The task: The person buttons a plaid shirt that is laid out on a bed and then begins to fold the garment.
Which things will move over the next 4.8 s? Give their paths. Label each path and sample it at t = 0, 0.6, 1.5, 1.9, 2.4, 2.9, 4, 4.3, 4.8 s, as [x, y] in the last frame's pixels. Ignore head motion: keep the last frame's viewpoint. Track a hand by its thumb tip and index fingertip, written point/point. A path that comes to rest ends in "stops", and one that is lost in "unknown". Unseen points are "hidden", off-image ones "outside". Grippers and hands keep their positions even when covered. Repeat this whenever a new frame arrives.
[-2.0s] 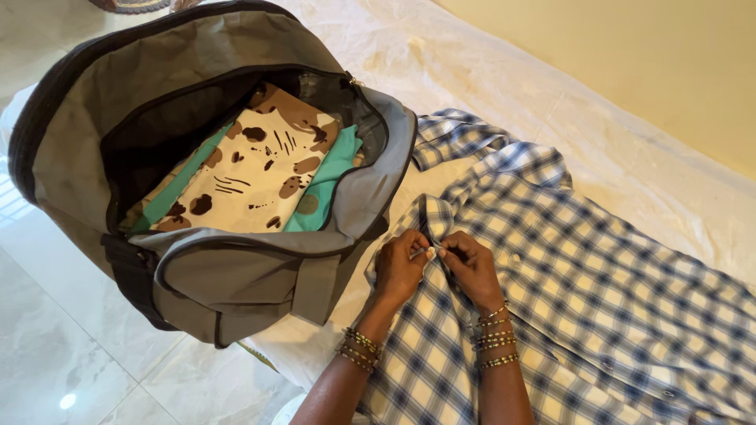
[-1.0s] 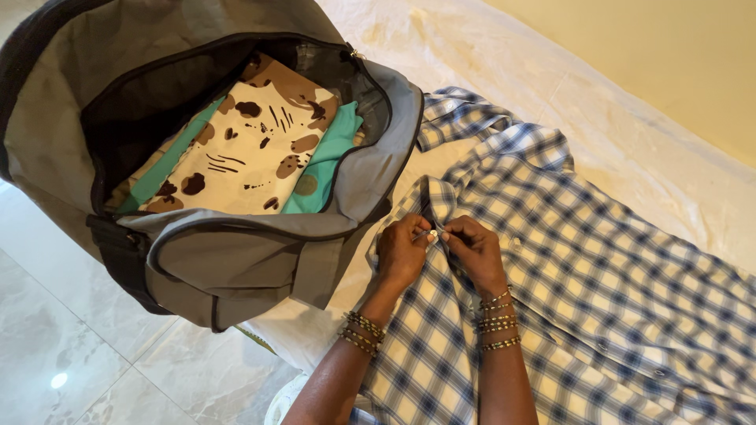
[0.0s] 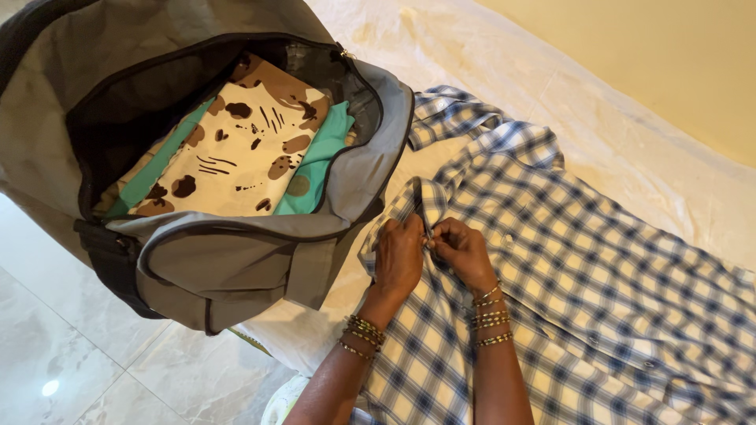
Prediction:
left hand: [419, 234]/[415, 236] [420, 233]/[417, 242] [437, 238]/[420, 237] [425, 230]/[416, 228] [426, 231]/[420, 233] [421, 228]/[417, 230] [398, 237]/[394, 237] [398, 239]/[394, 234] [400, 231]/[384, 222]
right hand: [432, 243]/[431, 238] [431, 241]/[433, 237] [431, 237]/[436, 233] [424, 236]/[431, 230] [425, 233]/[434, 233] [426, 235]/[433, 234] [472, 260]/[472, 258] [450, 273]/[457, 259] [443, 263]/[444, 248]

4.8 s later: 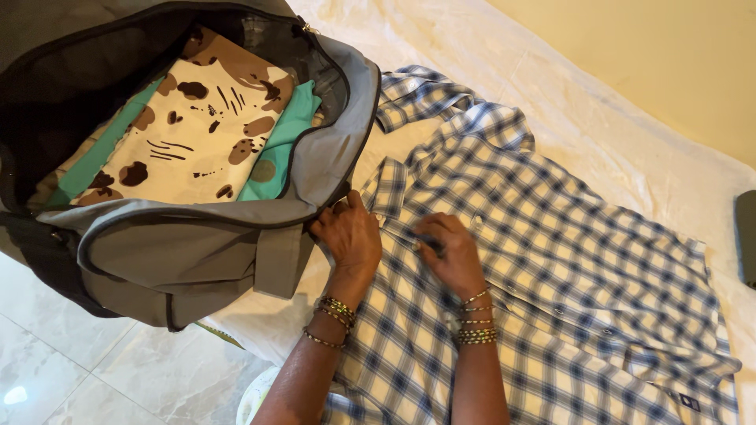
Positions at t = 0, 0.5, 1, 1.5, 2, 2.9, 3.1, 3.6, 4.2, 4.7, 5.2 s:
left hand: [370, 215]/[354, 206] [370, 212]/[356, 207] [373, 215]/[351, 201] [378, 218]/[360, 207] [411, 260]/[407, 258] [429, 246]/[423, 251] [427, 245]/[422, 251] [431, 245]/[425, 252] [426, 248]/[422, 254] stops
right hand: [414, 245]/[414, 229] [384, 250]/[387, 223] [386, 242]/[386, 220] [427, 240]/[424, 229] [422, 257]/[426, 247] [436, 243]/[437, 242] [437, 247]/[434, 245] [442, 251]/[438, 245] [430, 252]/[431, 248] stops

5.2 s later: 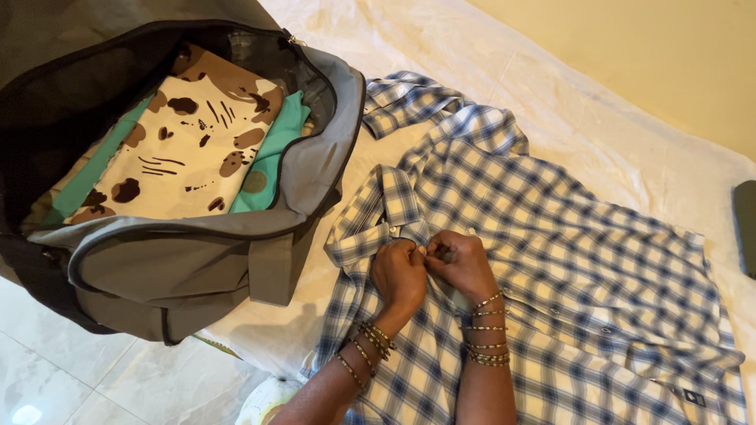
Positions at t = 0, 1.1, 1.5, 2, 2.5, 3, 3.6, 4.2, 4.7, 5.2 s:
blue and white plaid shirt: [517, 283] [518, 283] [522, 295] [528, 301] [543, 300] [539, 282] [538, 272] [543, 288] [547, 301] [552, 308]
left hand: [420, 248]/[414, 258] [422, 250]/[415, 260] [416, 244]/[408, 248] [411, 237]/[402, 229] [479, 296]/[464, 288] [464, 291]/[457, 290] [482, 282]/[476, 286] [472, 278]/[470, 277] [479, 291]/[466, 299] [481, 288]/[464, 298]
right hand: [420, 256]/[431, 254] [428, 250]/[427, 251] [561, 299]/[568, 301] [520, 285]/[518, 281] [473, 275]/[475, 270] [474, 287]/[473, 281] [488, 284]/[487, 284] [483, 283]/[482, 276] [480, 293]/[484, 290] [488, 288]/[488, 285]

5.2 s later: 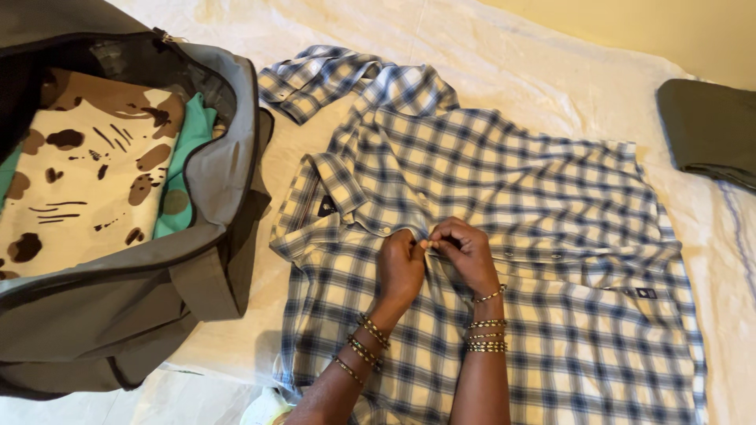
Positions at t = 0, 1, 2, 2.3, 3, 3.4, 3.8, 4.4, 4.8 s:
blue and white plaid shirt: [491, 243] [469, 264] [453, 263] [473, 262] [472, 259] [477, 261] [472, 260] [479, 260] [480, 262]
left hand: [426, 241]/[411, 255] [318, 236]/[299, 233] [442, 280]/[450, 272] [447, 285]/[455, 275] [444, 275]/[448, 269] [405, 240]/[412, 234] [412, 250]/[407, 224] [416, 254]/[407, 219] [418, 256]/[408, 221]
right hand: [433, 240]/[432, 237] [656, 328]/[676, 332] [649, 278]/[671, 279] [644, 277]/[659, 271] [691, 295]/[697, 299] [673, 301]/[698, 304] [670, 311]/[698, 304] [701, 320]/[711, 309] [688, 314]/[696, 302]

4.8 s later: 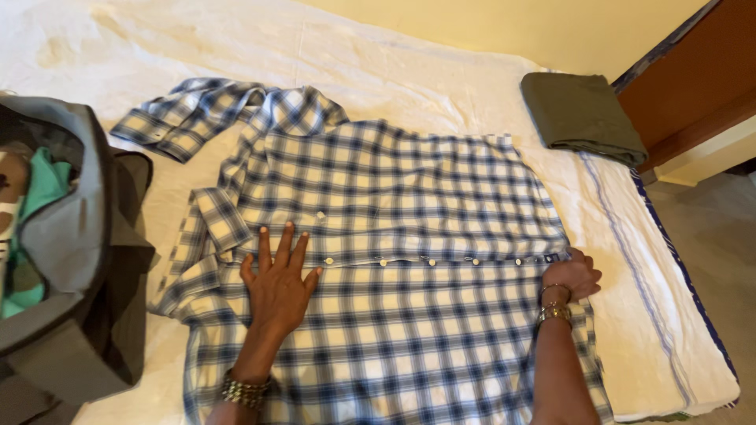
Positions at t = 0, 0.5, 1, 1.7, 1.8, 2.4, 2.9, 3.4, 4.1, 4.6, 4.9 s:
left hand: [319, 268]/[303, 236] [338, 262]/[336, 246] [383, 275]/[387, 269] [387, 265]/[394, 269] [387, 265]/[394, 269] [391, 261]/[397, 270] [390, 262]/[397, 267] [389, 261]/[393, 261] stops
right hand: [563, 264]/[567, 253] [469, 248]/[469, 239] [393, 256]/[390, 253] [393, 262]/[392, 259] [394, 262]/[392, 260] [400, 254]/[395, 255] [396, 264]/[395, 257] [401, 251]/[398, 249] [403, 248]/[397, 247] [398, 256]/[397, 253] [397, 259]/[395, 253]

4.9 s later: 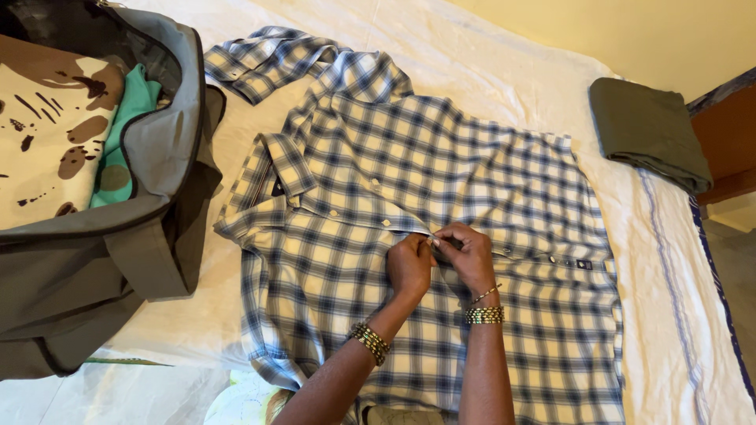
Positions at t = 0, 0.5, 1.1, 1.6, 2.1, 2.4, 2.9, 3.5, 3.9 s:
blue and white plaid shirt: [432, 234] [431, 233] [431, 235] [431, 234] [436, 236] [434, 235] [431, 242] [407, 244] [395, 243]
left hand: [427, 239]/[430, 242] [428, 241]/[431, 252] [428, 242]/[426, 258] [427, 246]/[424, 261] [431, 247]/[427, 262] [428, 247]/[422, 261] [330, 210]/[296, 175] [225, 211]/[209, 207] [305, 240]/[300, 229]
right hand: [434, 240]/[433, 234] [436, 242]/[434, 236] [434, 244]/[433, 242] [436, 243]/[436, 244] [437, 245]/[440, 246] [433, 248]/[435, 249] [503, 233]/[509, 223] [559, 278]/[586, 274] [595, 306]/[618, 323]

